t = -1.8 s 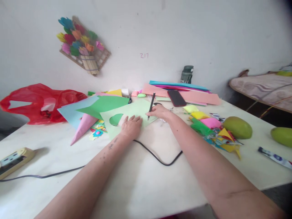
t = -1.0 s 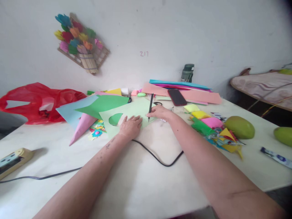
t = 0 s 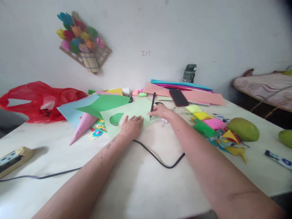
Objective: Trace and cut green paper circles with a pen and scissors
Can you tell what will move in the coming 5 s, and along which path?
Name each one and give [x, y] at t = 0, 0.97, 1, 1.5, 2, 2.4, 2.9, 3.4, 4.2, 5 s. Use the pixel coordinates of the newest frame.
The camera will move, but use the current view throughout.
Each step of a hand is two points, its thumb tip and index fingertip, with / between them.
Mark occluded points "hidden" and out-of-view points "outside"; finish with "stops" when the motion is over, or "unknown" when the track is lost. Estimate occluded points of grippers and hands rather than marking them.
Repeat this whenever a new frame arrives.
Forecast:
black pen: [152, 106] [152, 104] [152, 104] [151, 103] [150, 102] [148, 101] [145, 100] [148, 104] [150, 111] [149, 111]
light green paper circle: [143, 120] [143, 121] [143, 121] [143, 121] [143, 121] [143, 120] [143, 120] [142, 121] [138, 125] [139, 125]
right hand: [147, 115]/[152, 115] [147, 112]/[153, 114] [147, 112]/[153, 114] [146, 111]/[152, 113] [145, 110]/[150, 112] [144, 109]/[148, 111] [142, 108]/[145, 109] [142, 115]/[142, 115] [144, 122]/[145, 123] [144, 123]/[144, 123]

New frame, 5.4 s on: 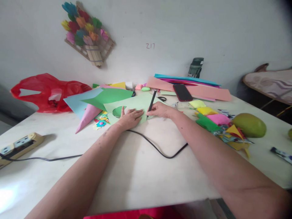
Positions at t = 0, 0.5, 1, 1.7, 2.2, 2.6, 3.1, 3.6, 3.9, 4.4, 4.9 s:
right hand: [146, 115]/[147, 115] [148, 114]/[149, 114] [149, 112]/[150, 113] [151, 110]/[152, 111] [142, 114]/[141, 114] [141, 116]/[140, 116] [139, 117]/[139, 117] [140, 117]/[139, 116] [140, 117]/[140, 117] [143, 116]/[143, 116] [145, 115]/[146, 116]

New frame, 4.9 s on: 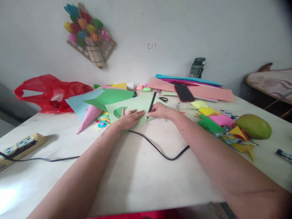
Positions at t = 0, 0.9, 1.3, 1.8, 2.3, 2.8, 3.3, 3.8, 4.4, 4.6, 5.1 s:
black pen: [151, 105] [149, 100] [148, 101] [144, 104] [142, 105] [142, 105] [142, 105] [142, 104] [142, 104] [142, 104] [145, 102]
left hand: [140, 118]/[145, 112] [139, 118]/[142, 109] [133, 119]/[138, 106] [131, 119]/[138, 107] [131, 119]/[140, 108] stops
right hand: [146, 116]/[148, 116] [140, 103]/[140, 106] [139, 107]/[141, 110] [135, 112]/[137, 116] [134, 114]/[135, 115] [134, 114]/[135, 115] [134, 114]/[135, 115] [135, 115]/[136, 116] [137, 115]/[138, 117] [138, 115]/[139, 117] [139, 113]/[140, 114]

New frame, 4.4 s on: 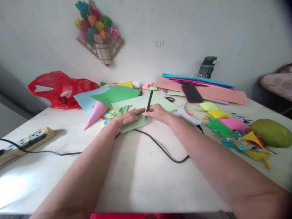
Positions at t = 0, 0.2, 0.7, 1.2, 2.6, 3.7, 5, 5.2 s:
black pen: [149, 103] [149, 103] [152, 101] [152, 100] [148, 102] [146, 101] [146, 99] [144, 99]
right hand: [144, 114]/[145, 116] [144, 114]/[145, 116] [145, 112]/[147, 114] [142, 105]/[144, 108] [139, 109]/[140, 112] [139, 111]/[140, 112] [139, 106]/[140, 108] [138, 107]/[140, 109]

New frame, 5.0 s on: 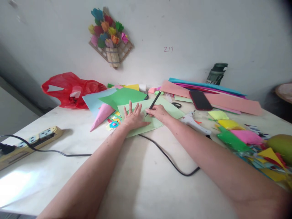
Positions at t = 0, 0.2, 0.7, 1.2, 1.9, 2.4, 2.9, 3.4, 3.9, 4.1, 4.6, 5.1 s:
black pen: [153, 104] [151, 104] [149, 104] [150, 104] [152, 103] [154, 102] [155, 102] [156, 102] [157, 102] [158, 101] [162, 101] [167, 98]
light green paper circle: [145, 116] [144, 116] [144, 116] [144, 116] [144, 116] [145, 116] [145, 116] [146, 116] [146, 116] [146, 116] [146, 116] [150, 113]
left hand: [150, 123]/[141, 104] [149, 123]/[139, 105] [148, 122]/[138, 106] [148, 122]/[138, 107] [149, 123]/[139, 107] [149, 123]/[139, 107] [149, 123]/[140, 107] [150, 123]/[140, 107] [150, 123]/[140, 108] [149, 123]/[140, 108] [149, 123]/[140, 108] [152, 119]/[144, 110]
right hand: [145, 110]/[146, 112] [144, 111]/[146, 113] [143, 113]/[145, 114] [143, 112]/[145, 113] [145, 110]/[147, 112] [147, 109]/[148, 111] [147, 109]/[149, 111] [148, 108]/[150, 110] [149, 107]/[151, 109] [150, 107]/[151, 109] [153, 105]/[154, 106] [159, 103]/[160, 105]

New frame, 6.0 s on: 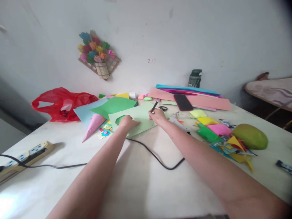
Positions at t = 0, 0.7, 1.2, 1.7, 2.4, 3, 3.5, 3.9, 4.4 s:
black pen: [154, 108] [154, 111] [158, 110] [170, 100] [190, 100] [190, 106] [192, 107] [196, 103] [196, 107]
light green paper circle: [144, 119] [145, 115] [147, 115] [159, 103] [174, 97] [178, 99] [200, 103] stops
left hand: [139, 123]/[133, 120] [135, 119]/[132, 121] stops
right hand: [148, 113]/[148, 113] [149, 113]/[150, 110] [153, 112]/[153, 108] [166, 100]/[166, 97] [183, 95]/[182, 96] [186, 103]/[186, 99] [193, 107]/[198, 103] [203, 107]/[202, 106] [205, 111]/[206, 108]

